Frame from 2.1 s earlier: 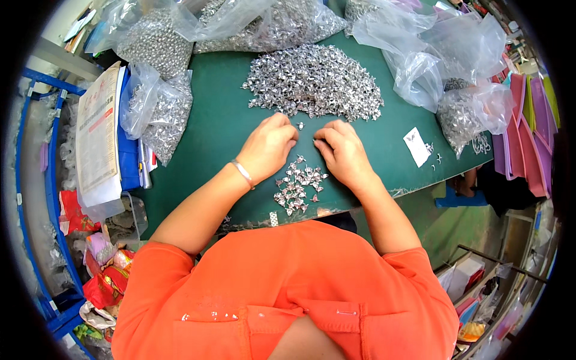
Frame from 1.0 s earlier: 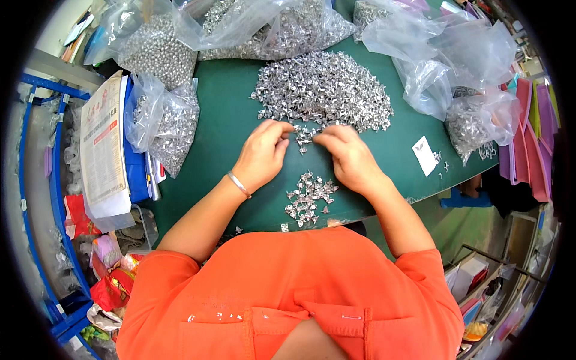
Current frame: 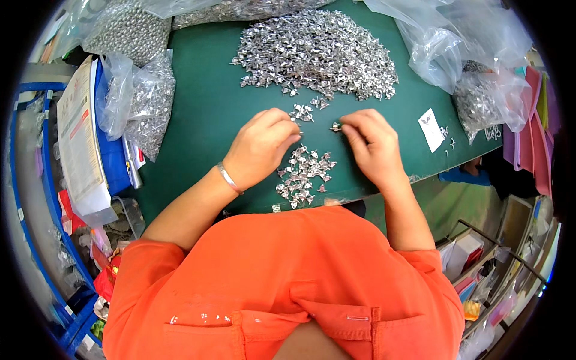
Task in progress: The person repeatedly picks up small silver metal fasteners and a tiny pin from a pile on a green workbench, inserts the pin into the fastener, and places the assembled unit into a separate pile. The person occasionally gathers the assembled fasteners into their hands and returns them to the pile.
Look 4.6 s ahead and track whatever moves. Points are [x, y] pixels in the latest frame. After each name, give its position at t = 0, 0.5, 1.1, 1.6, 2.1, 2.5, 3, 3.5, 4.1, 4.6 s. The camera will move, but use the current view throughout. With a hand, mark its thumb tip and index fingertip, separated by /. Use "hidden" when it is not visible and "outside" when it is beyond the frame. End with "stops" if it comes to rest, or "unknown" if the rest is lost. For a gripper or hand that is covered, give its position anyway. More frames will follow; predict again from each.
small silver fastener: [336, 127] [305, 135] hidden hidden hidden hidden hidden hidden hidden hidden
left hand: [292, 137]/[295, 129] [294, 125]/[299, 125] [293, 170]/[289, 164] [286, 124]/[284, 119] [282, 125]/[282, 123] [291, 121]/[293, 111] [283, 124]/[289, 121] [280, 106]/[280, 95] [267, 110]/[271, 107] [282, 99]/[282, 92]
right hand: [349, 126]/[349, 122] [311, 144]/[310, 131] [319, 147]/[317, 142] [319, 147]/[314, 140] [316, 127]/[319, 122] [309, 118]/[306, 111] [316, 132]/[316, 124] [304, 111]/[304, 106] [297, 103]/[294, 97] [297, 99]/[294, 95]

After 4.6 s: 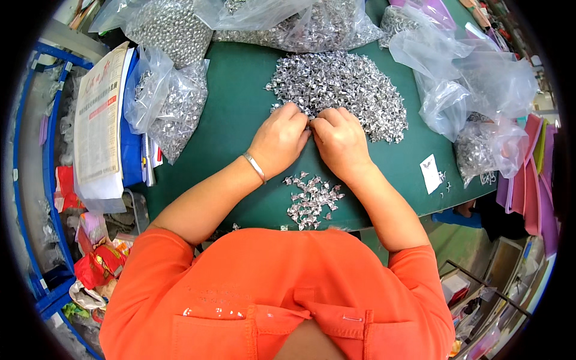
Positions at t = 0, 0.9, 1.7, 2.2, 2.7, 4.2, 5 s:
left hand: [304, 130]/[305, 124] [304, 161]/[305, 148] [298, 167]/[304, 164] [321, 171]/[325, 164] [173, 84]/[177, 69] [301, 131]/[306, 117] [317, 155]/[327, 145]
right hand: [318, 132]/[315, 128] [336, 176]/[334, 173] [327, 173]/[328, 169] [344, 170]/[346, 162] [356, 157]/[348, 146] [339, 167]/[331, 155] [348, 158]/[349, 150]

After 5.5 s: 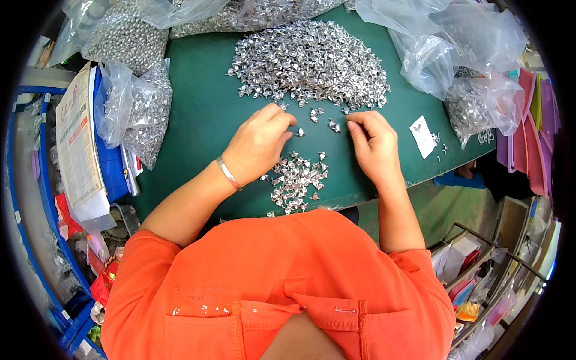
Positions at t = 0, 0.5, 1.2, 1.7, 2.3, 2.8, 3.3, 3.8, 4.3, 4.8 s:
left hand: [287, 132]/[291, 125] [294, 132]/[298, 123] [283, 124]/[286, 119] [296, 151]/[300, 144] [105, 98]/[103, 92] [299, 117]/[305, 109] [300, 124]/[304, 117] [275, 127]/[279, 122] [304, 144]/[310, 134] [285, 136]/[290, 132]
right hand: [349, 125]/[350, 121] [340, 134]/[341, 128] [331, 132]/[330, 126] [318, 132]/[316, 123] [317, 140]/[315, 137] [335, 123]/[329, 115] [323, 146]/[324, 142] [324, 157]/[324, 151] [347, 121]/[345, 116] [332, 126]/[333, 118]

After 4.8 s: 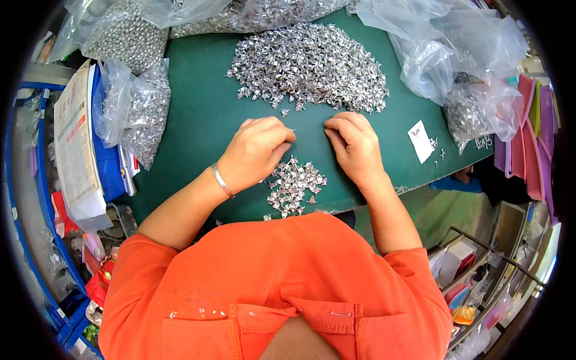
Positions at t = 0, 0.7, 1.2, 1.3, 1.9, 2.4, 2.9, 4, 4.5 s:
left hand: [283, 139]/[288, 135] [279, 123]/[284, 112] [272, 128]/[278, 118] [274, 134]/[279, 125] [270, 120]/[270, 113] [267, 118]/[268, 113] [275, 134]/[275, 122] [247, 112]/[256, 89] [259, 133]/[262, 125]
right hand: [330, 129]/[331, 122] [314, 129]/[296, 116] [309, 143]/[306, 139] [308, 153]/[303, 150] [308, 148]/[302, 143] [313, 140]/[308, 130] [298, 125]/[294, 119] [289, 127]/[269, 114] [312, 132]/[307, 124]

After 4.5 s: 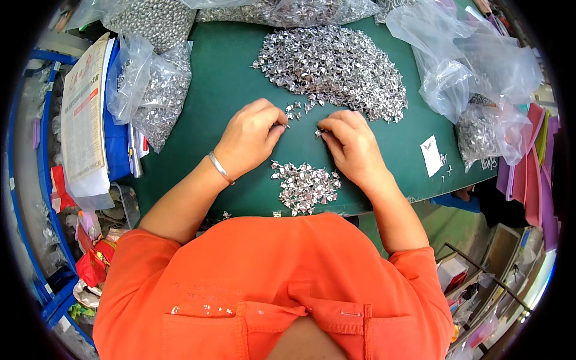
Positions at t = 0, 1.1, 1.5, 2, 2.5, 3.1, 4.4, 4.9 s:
left hand: [277, 128]/[281, 120] [288, 157]/[286, 150] [284, 125]/[283, 114] [164, 77]/[159, 71] [222, 81]/[223, 70] [291, 121]/[291, 115] [263, 121]/[266, 116] [293, 155]/[290, 149]
right hand: [330, 134]/[327, 125] [316, 152]/[312, 148] [324, 122]/[324, 117] [314, 152]/[309, 146] [337, 117]/[330, 109] [333, 130]/[333, 124] [316, 127]/[310, 123] [324, 138]/[311, 124]

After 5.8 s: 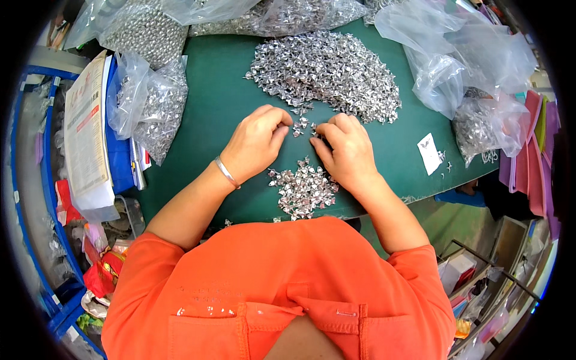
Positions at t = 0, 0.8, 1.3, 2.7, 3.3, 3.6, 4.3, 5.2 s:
left hand: [285, 129]/[287, 123] [285, 142]/[288, 135] [292, 154]/[293, 150] [270, 119]/[274, 112] [214, 91]/[213, 85] [117, 92]/[118, 86] [297, 126]/[299, 122] [295, 141]/[298, 132]
right hand: [316, 140]/[321, 134] [334, 148]/[334, 140] [337, 149]/[338, 142] [312, 122]/[310, 117] [322, 136]/[322, 129] [341, 125]/[338, 119] [326, 157]/[323, 152] [320, 136]/[318, 128]

